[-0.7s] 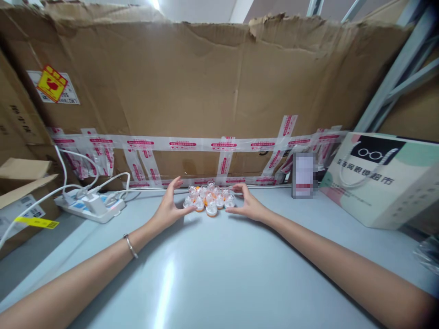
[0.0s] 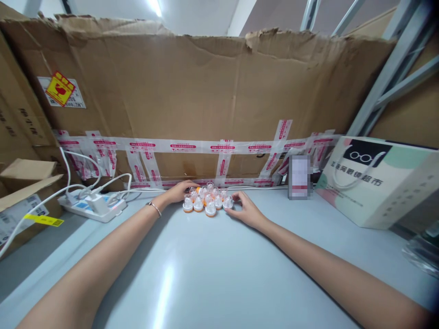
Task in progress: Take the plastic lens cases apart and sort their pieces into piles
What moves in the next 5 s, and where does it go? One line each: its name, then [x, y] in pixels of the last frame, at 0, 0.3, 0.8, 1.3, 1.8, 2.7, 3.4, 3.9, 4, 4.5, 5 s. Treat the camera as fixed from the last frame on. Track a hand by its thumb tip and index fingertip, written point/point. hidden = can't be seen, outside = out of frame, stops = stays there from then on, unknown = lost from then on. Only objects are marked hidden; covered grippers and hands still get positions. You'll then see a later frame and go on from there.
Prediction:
orange lens case cap ring: [198, 190] [185, 178] [204, 257] [203, 251] hidden hidden hidden hidden hidden [207, 270] [207, 271]
clear plastic lens case cup: hidden [180, 179] [198, 262] [206, 274] [206, 310] outside outside outside outside hidden [263, 231]
left hand: [192, 195]/[201, 189] [184, 181]/[186, 175] [200, 258]/[192, 258] [210, 260]/[205, 251] [214, 267]/[204, 261] [212, 272]/[202, 266] [211, 287]/[210, 272] [213, 289]/[208, 272] [214, 290]/[206, 273] [213, 288]/[210, 269] [214, 292]/[203, 272]
right hand: [227, 209]/[231, 200] [233, 200]/[240, 189] [212, 237]/[211, 227] [205, 258]/[208, 242] [197, 257]/[209, 242] [197, 260]/[210, 246] [204, 272]/[207, 259] [201, 265]/[203, 245] [201, 267]/[205, 240] [202, 262]/[203, 246] [251, 208]/[256, 202]

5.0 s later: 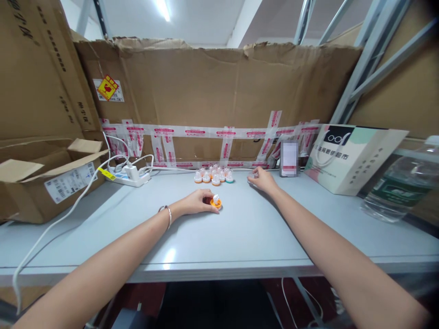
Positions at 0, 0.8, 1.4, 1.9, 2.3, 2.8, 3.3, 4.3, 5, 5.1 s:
orange lens case cap ring: [216, 205] [216, 204] [216, 203] [216, 200] [217, 193] [218, 200] [216, 200] stops
white lens holder stem: [216, 198] [216, 198] [216, 197] [216, 194] [219, 186] [233, 169] [218, 184] stops
left hand: [220, 213]/[213, 207] [220, 212]/[214, 206] [219, 211]/[215, 205] [219, 204]/[220, 202] [222, 195]/[225, 194] [225, 206]/[224, 201] [219, 206]/[219, 199] [215, 188]/[220, 182] [217, 190]/[220, 189] [215, 189]/[218, 188]
right hand: [248, 178]/[252, 174] [255, 166]/[265, 164] [213, 201]/[215, 198] [213, 197]/[215, 197] [216, 187]/[215, 189] [229, 173]/[227, 173] [217, 187]/[217, 180] [219, 183]/[219, 184] [221, 180]/[213, 183] [221, 179]/[213, 183]

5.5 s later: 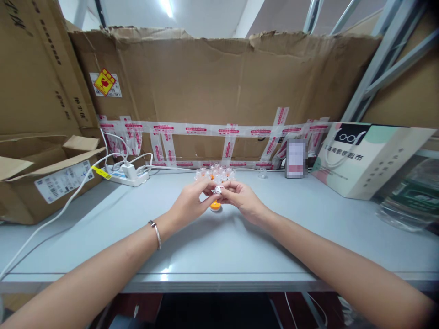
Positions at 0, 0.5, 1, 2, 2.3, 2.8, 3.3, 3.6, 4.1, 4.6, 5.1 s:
white lens holder stem: [217, 189] [217, 191] [208, 183] [216, 188] [216, 188] [217, 190] [217, 194] [212, 185] [202, 174] [209, 183] [214, 189]
white lens basket flap: [219, 190] [222, 193] [250, 189] stops
white lens basket flap: hidden hidden hidden hidden hidden [217, 190] [219, 193] [223, 184] [253, 192] stops
left hand: [218, 196]/[220, 189] [216, 195]/[218, 187] [208, 187]/[215, 179] [215, 190]/[217, 187] [215, 194]/[220, 188] [212, 193]/[220, 189] [217, 196]/[224, 191] [212, 185]/[212, 185] [205, 179]/[204, 171] [214, 189]/[212, 181] [221, 198]/[222, 185]
right hand: [218, 189]/[218, 191] [221, 187]/[223, 190] [247, 187]/[251, 187] [219, 185]/[217, 187] [217, 186]/[215, 188] [219, 185]/[218, 189] [216, 194]/[218, 191] [226, 188]/[226, 187] [252, 193]/[253, 189] [235, 175]/[235, 182] [219, 185]/[219, 189]

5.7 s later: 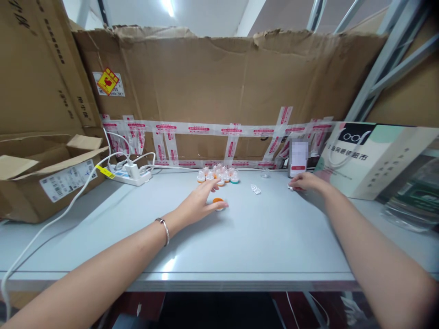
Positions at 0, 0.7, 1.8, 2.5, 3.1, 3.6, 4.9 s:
orange lens case cap ring: [217, 201] [218, 203] [226, 188] [222, 190] stops
tiny white plastic piece: hidden hidden hidden hidden hidden [219, 205] [176, 188]
left hand: [226, 205]/[224, 180] [222, 213]/[220, 198] [221, 214]/[221, 206] [220, 214]/[219, 204] [218, 214]/[219, 202] [219, 208]/[219, 209] [177, 189]/[178, 192]
right hand: [288, 187]/[291, 186] [289, 173]/[291, 177] [226, 194]/[226, 190] [221, 194]/[222, 187] [222, 218]/[220, 205] [218, 212]/[216, 209] [217, 213]/[215, 207]

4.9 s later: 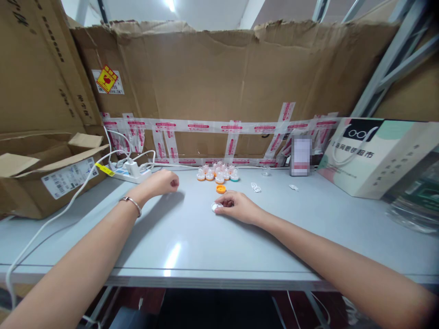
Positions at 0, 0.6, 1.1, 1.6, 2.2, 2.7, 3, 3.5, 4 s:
tiny white plastic piece: [175, 186] [176, 191] [177, 196] stops
tiny white plastic piece: hidden hidden hidden hidden [222, 202] [219, 189] [195, 176] [173, 197] [174, 197]
left hand: [176, 187]/[178, 189] [197, 190]/[198, 193] [218, 213]/[216, 205] [220, 212]/[217, 208] [220, 212]/[218, 208] [220, 191]/[222, 190] [196, 181]/[195, 180] [173, 197]/[173, 198] [218, 205]/[218, 204]
right hand: [215, 211]/[214, 205] [217, 212]/[214, 206] [218, 214]/[219, 206] [221, 208]/[221, 209] [219, 210]/[222, 208] [219, 190]/[219, 192] [219, 191]/[219, 190] [222, 218]/[220, 203] [219, 212]/[219, 206]

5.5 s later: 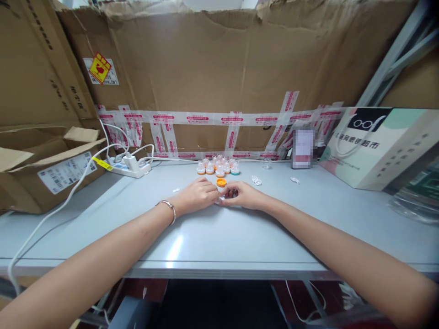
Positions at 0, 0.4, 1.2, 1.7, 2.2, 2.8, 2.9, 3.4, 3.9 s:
orange lens case cap ring: [221, 182] [221, 182] [221, 182] [221, 182] [212, 182] [190, 178] [190, 178] [189, 176] [199, 180]
white round lid disc: [220, 200] [218, 199] [218, 198] [219, 199] [220, 199] [230, 182] [232, 181] [230, 180] [228, 179]
left hand: [219, 198]/[215, 199] [170, 171]/[170, 173] [149, 187]/[144, 190] [186, 181]/[189, 182] [210, 183]/[209, 186] [221, 194]/[221, 191] [223, 202]/[223, 195] [194, 179]/[194, 178] [204, 184]/[206, 176]
right hand: [219, 204]/[220, 200] [221, 204]/[219, 197] [221, 204]/[219, 196] [222, 204]/[219, 196] [223, 204]/[220, 197] [228, 185]/[230, 181] [230, 185]/[232, 181] [223, 187]/[221, 180] [217, 199]/[215, 198]

